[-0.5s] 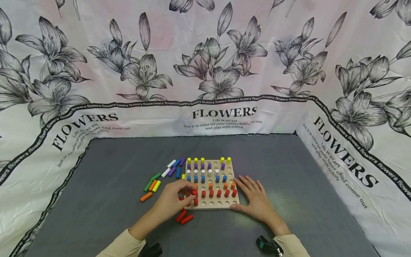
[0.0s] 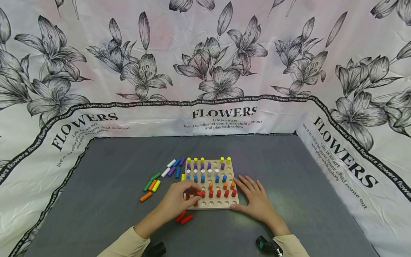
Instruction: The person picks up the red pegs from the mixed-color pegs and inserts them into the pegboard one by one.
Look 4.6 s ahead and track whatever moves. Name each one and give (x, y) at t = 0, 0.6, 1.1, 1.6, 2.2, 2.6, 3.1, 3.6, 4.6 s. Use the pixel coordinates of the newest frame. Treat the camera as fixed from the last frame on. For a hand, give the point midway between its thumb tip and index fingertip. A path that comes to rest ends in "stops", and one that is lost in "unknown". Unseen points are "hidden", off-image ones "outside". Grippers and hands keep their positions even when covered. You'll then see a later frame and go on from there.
red peg: (198, 193) (202, 196) (203, 197) (204, 199) (204, 200) stops
left hand: (205, 194) (208, 195) (209, 197) (209, 199) (209, 200) (209, 201) (209, 201) (207, 199) (188, 193)

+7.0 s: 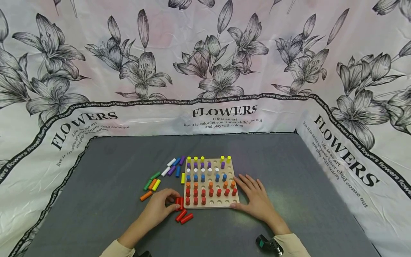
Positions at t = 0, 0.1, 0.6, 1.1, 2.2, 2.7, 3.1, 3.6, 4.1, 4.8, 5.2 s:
red peg: (178, 202) (178, 202) (178, 202) (178, 200) (181, 193) (185, 192) (189, 190) (194, 190) (201, 191) (206, 192) (210, 194)
left hand: (184, 201) (184, 201) (184, 202) (184, 199) (187, 194) (190, 193) (195, 191) (200, 190) (207, 191) (212, 192) (215, 194)

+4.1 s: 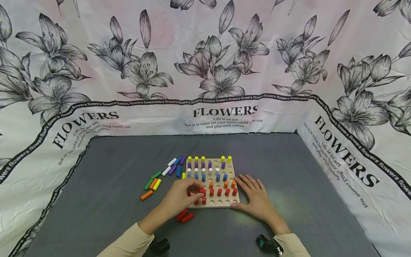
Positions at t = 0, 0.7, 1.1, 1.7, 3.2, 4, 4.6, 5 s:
red peg: (202, 191) (207, 191) (210, 194) (212, 196) (212, 199) stops
left hand: (207, 191) (212, 191) (215, 194) (218, 197) (217, 200) (218, 198) (210, 193) (200, 188)

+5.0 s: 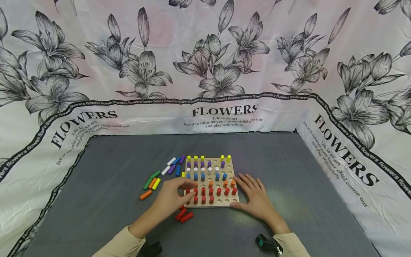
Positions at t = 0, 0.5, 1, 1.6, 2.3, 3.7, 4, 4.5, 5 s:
red peg: (182, 207) (182, 207) (182, 207) (182, 201) (181, 201) (180, 199) (177, 194) (180, 191) (186, 188)
left hand: (199, 188) (190, 189) (185, 193) (187, 197) (187, 201) (184, 199) (183, 195) (185, 192) (191, 190)

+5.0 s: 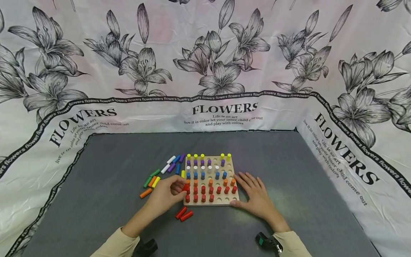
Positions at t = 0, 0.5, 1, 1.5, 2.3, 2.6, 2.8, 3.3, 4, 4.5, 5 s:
red peg: (186, 187) (194, 186) (205, 187) (214, 188) (219, 192) (220, 193) (220, 194) stops
left hand: (191, 188) (199, 187) (210, 188) (219, 188) (224, 192) (225, 194) stops

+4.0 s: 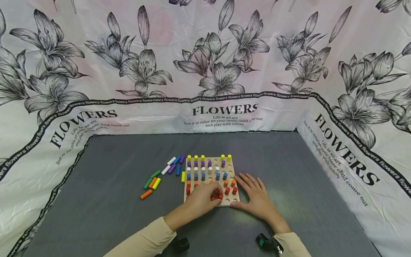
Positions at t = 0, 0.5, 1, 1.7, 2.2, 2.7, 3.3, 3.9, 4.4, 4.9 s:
left hand: (226, 197) (226, 196) (225, 197) (225, 197) (222, 194) (204, 191) (186, 199) (188, 210) stops

